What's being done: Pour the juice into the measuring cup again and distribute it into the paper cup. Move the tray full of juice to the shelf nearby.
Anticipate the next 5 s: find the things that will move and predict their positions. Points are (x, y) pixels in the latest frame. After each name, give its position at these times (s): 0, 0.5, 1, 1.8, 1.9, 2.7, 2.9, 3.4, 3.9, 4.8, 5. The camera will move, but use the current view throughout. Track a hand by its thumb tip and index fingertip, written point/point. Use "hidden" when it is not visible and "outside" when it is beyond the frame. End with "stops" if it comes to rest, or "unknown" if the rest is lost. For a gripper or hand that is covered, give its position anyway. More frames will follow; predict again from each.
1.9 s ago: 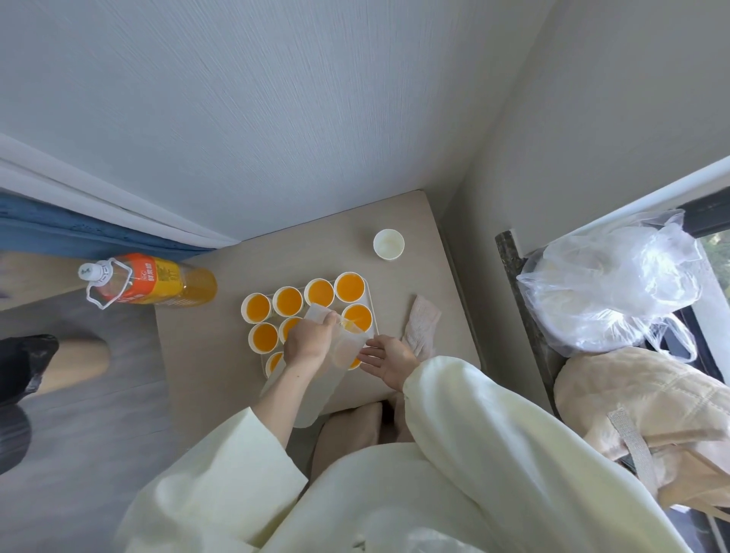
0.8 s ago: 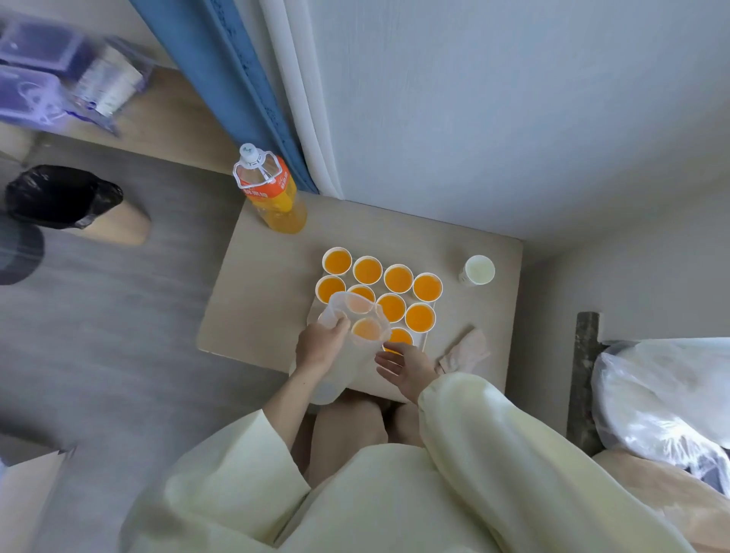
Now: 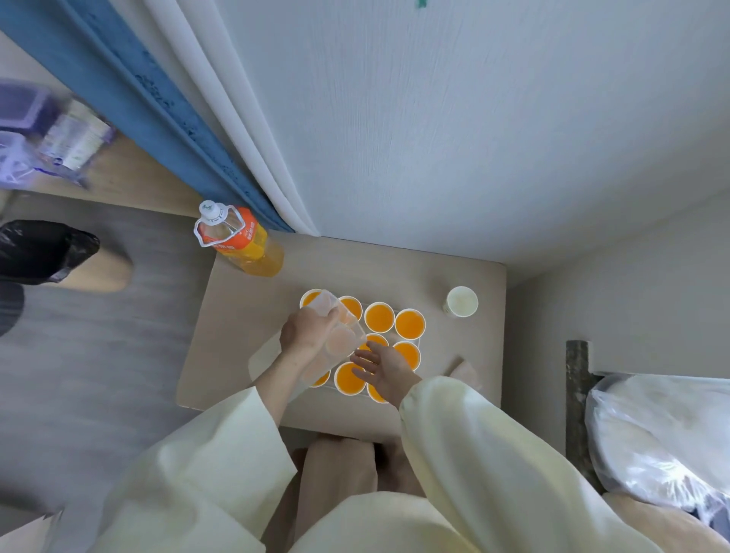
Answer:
translucent plastic measuring jug: (310, 343) (326, 330) (330, 330) (330, 346) (330, 347) (356, 261) (366, 251) (374, 253) (376, 260) (376, 254) (376, 254)
left hand: (334, 301)/(321, 323) (366, 293)/(349, 310) (381, 291)/(361, 305) (345, 313)/(334, 333) (339, 316)/(328, 337) (337, 252)/(314, 271) (331, 244)/(329, 260) (341, 246)/(338, 245) (345, 257)/(348, 253) (274, 349)/(281, 353) (275, 363)/(280, 369)
right hand: (368, 345)/(364, 345) (384, 335)/(378, 338) (389, 341)/(381, 344) (381, 349)/(376, 352) (379, 347)/(374, 351) (382, 281)/(380, 279) (385, 272)/(384, 269) (386, 268)/(384, 268) (383, 277)/(382, 281) (437, 391)/(429, 387) (430, 387)/(423, 383)

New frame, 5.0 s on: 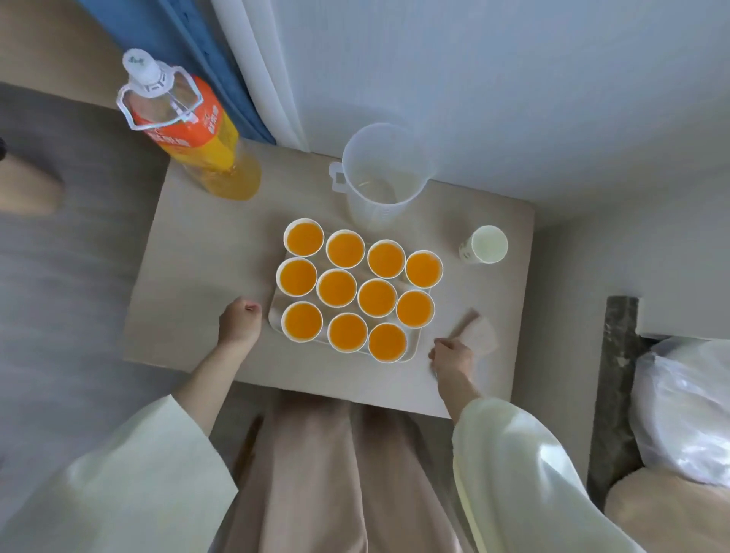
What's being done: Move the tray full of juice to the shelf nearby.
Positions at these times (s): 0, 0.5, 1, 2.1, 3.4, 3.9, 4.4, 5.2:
tray of juice-filled paper cups: (355, 294) (355, 294) (357, 292) (357, 293) hidden hidden (359, 303) (315, 285)
left hand: (251, 311)/(257, 318) (274, 298)/(272, 295) (278, 293)/(273, 297) (281, 294)/(278, 297) unknown
right hand: (443, 345)/(434, 340) (423, 328)/(425, 325) (419, 323)/(424, 326) (418, 325)/(421, 332) unknown

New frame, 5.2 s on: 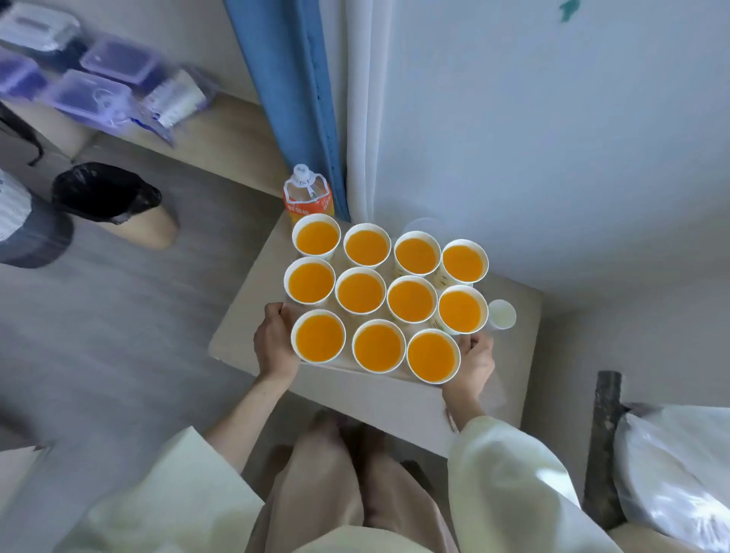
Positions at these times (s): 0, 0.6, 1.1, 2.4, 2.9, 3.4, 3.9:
tray of juice-filled paper cups: (383, 299) (337, 248) (259, 207) (83, 100) (119, 66) (145, 58) (199, 84)
left hand: (307, 318)/(289, 314) (262, 294)/(239, 293) (183, 251)/(167, 250) (35, 140)/(19, 136) (66, 93)/(53, 91) (98, 72)/(93, 78) (161, 103)/(153, 101)
right hand: (465, 335)/(464, 337) (437, 267)/(432, 279) (372, 220)/(368, 237) (195, 124)/(180, 136) (212, 110)/(211, 116) (211, 109)/(215, 118) (252, 121)/(250, 129)

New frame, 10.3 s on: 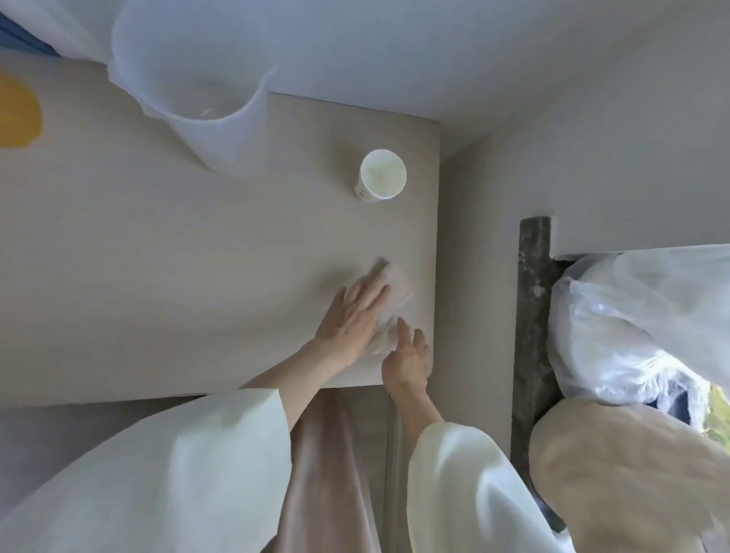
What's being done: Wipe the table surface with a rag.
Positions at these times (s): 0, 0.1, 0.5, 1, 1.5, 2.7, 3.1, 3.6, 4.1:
beige rag: (383, 303) (384, 302) (292, 296) (282, 292) (217, 331) (85, 286) (165, 269) (167, 294) (253, 259)
left hand: (371, 332)/(384, 288) (384, 317)/(396, 274) (300, 295)/(328, 281) (279, 301)/(316, 283) (189, 339)/(228, 312) (54, 299)/(98, 269) (146, 285)/(171, 249) (168, 329)/(168, 274) (257, 293)/(269, 240)
right hand: (402, 356)/(404, 315) (404, 354)/(410, 312) (366, 345)/(391, 309) (311, 353)/(364, 320) (223, 360)/(255, 285) (193, 319)/(247, 270) (220, 307)/(260, 269) (285, 341)/(314, 301) (381, 360)/(406, 330)

